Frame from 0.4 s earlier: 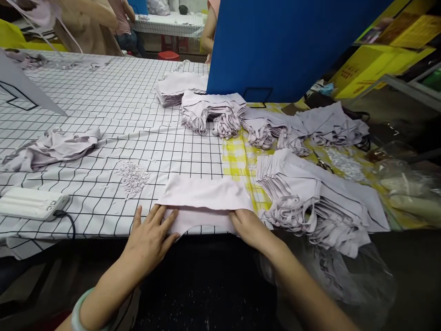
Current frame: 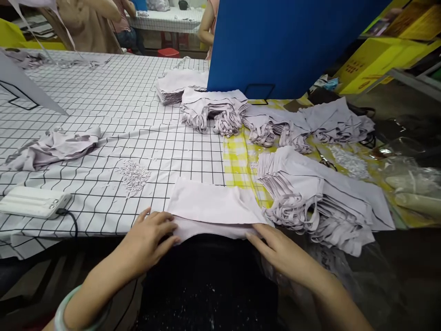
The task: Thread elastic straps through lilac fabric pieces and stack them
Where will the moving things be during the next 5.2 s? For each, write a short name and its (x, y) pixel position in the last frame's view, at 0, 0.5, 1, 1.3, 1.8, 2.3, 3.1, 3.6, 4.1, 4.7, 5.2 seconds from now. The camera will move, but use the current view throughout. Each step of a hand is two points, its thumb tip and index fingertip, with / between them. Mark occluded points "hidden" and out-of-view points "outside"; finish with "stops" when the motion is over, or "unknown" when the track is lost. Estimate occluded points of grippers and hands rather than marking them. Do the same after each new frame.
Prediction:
lilac fabric top with straps: (212, 210) (201, 206) (198, 199) (193, 200) stops
left hand: (175, 230)/(176, 225) (167, 186)/(162, 185) (161, 184)/(155, 173) (153, 184)/(153, 172) (223, 219)/(232, 218) (223, 227)/(232, 228) (241, 253)/(240, 245) (241, 251)/(241, 241) (249, 294)/(252, 292) (234, 252)/(240, 251) (240, 244)/(242, 243)
right hand: (249, 232)/(251, 241) (248, 197)/(250, 198) (242, 177)/(243, 181) (232, 185)/(235, 172) (231, 245)/(232, 238) (234, 257)/(233, 257) (251, 272)/(245, 275) (234, 226)/(222, 218) (238, 230)/(226, 220) (236, 255)/(229, 252) (250, 211)/(247, 207)

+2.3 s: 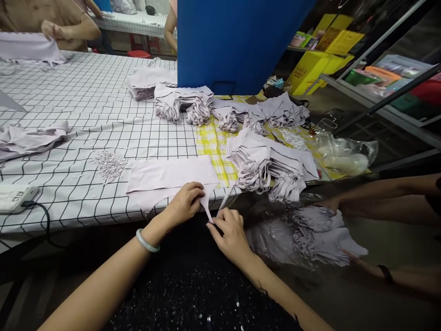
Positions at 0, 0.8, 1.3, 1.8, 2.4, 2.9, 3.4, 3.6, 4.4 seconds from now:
left hand: (198, 197)/(206, 196) (212, 212)/(213, 209) (212, 210)/(214, 206) (217, 236)/(222, 237) (207, 213)/(213, 213) (212, 205)/(214, 207) (213, 206)/(214, 207) (203, 190)/(204, 187) (198, 201)/(198, 201)
right hand: (209, 221)/(209, 223) (221, 224)/(217, 230) (207, 195)/(197, 191) (210, 197)/(200, 191) (208, 213)/(202, 211) (215, 175)/(214, 174) (219, 162)/(215, 163) (207, 182)/(202, 192) (198, 205)/(195, 214)

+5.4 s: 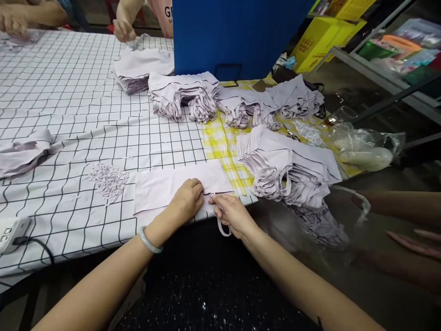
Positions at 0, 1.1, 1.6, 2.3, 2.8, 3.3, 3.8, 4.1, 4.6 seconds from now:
lilac fabric top with straps: (179, 190) (178, 186) (179, 187) (182, 188) (181, 198) (183, 204) (176, 203) (173, 200) (172, 207)
left hand: (199, 193)/(204, 196) (201, 191)/(202, 194) (201, 191)/(202, 194) (211, 189)/(214, 172) (162, 232)/(159, 231) (161, 280)/(172, 288) (163, 245)/(171, 244) (166, 242)/(175, 239) (157, 234)/(162, 228)
right hand: (212, 197)/(211, 203) (209, 189)/(207, 194) (206, 191)/(207, 197) (223, 237)/(220, 236) (205, 196)/(204, 175) (164, 267)/(153, 266) (160, 223)/(155, 223) (164, 185)/(167, 189) (157, 234)/(163, 248)

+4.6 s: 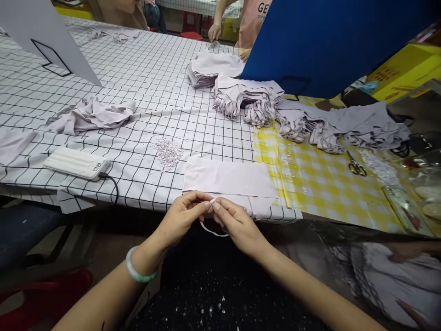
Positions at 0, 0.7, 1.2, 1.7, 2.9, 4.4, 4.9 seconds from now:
lilac fabric top with straps: (229, 184) (227, 184) (227, 178) (227, 177) (228, 176) (227, 182) (240, 193)
left hand: (212, 202)/(213, 200) (210, 188)/(215, 188) (211, 182)/(211, 187) (212, 181)/(212, 187) (213, 182)/(213, 186) (212, 161)/(203, 160) unknown
right hand: (212, 202)/(211, 217) (221, 195)/(217, 201) (219, 184)/(214, 187) (218, 183)/(215, 188) (218, 183)/(216, 189) (259, 171)/(264, 167) (261, 185)/(259, 157)

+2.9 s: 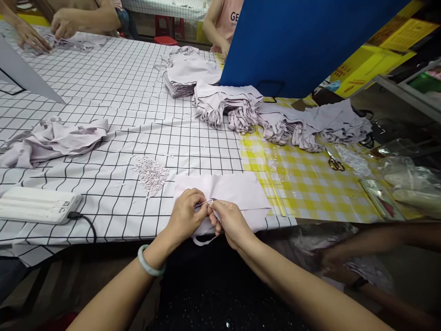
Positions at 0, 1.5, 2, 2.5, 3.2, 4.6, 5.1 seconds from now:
lilac fabric top with straps: (220, 196) (240, 214) (266, 226) outside (344, 189) (366, 193) (342, 188)
left hand: (205, 203)/(206, 208) (201, 189)/(191, 187) unknown
right hand: (211, 206)/(209, 213) (251, 184)/(255, 179) (255, 202)/(250, 172) (400, 252)/(380, 230) (360, 164)/(360, 161) (333, 221)/(326, 224) (378, 212)/(367, 206)

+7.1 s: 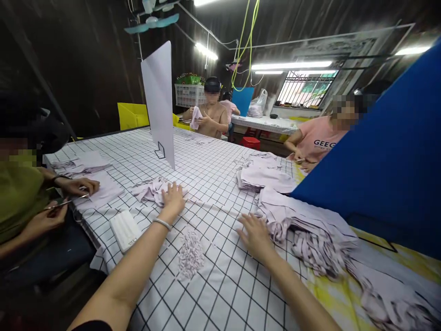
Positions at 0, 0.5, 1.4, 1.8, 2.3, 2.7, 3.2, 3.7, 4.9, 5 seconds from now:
lilac fabric top with straps: (157, 191) (220, 154) (272, 329) outside outside outside outside outside outside outside
left hand: (182, 200)/(183, 189) (206, 131)/(206, 136) (228, 259)/(230, 255) (242, 300)/(253, 296) outside/(246, 319) (226, 313)/(233, 291) (222, 295)/(223, 295) (228, 278)/(233, 262) (235, 320)/(249, 315) outside/(256, 329)
right hand: (239, 228)/(236, 220) (198, 190)/(202, 181) outside outside outside outside outside outside outside outside

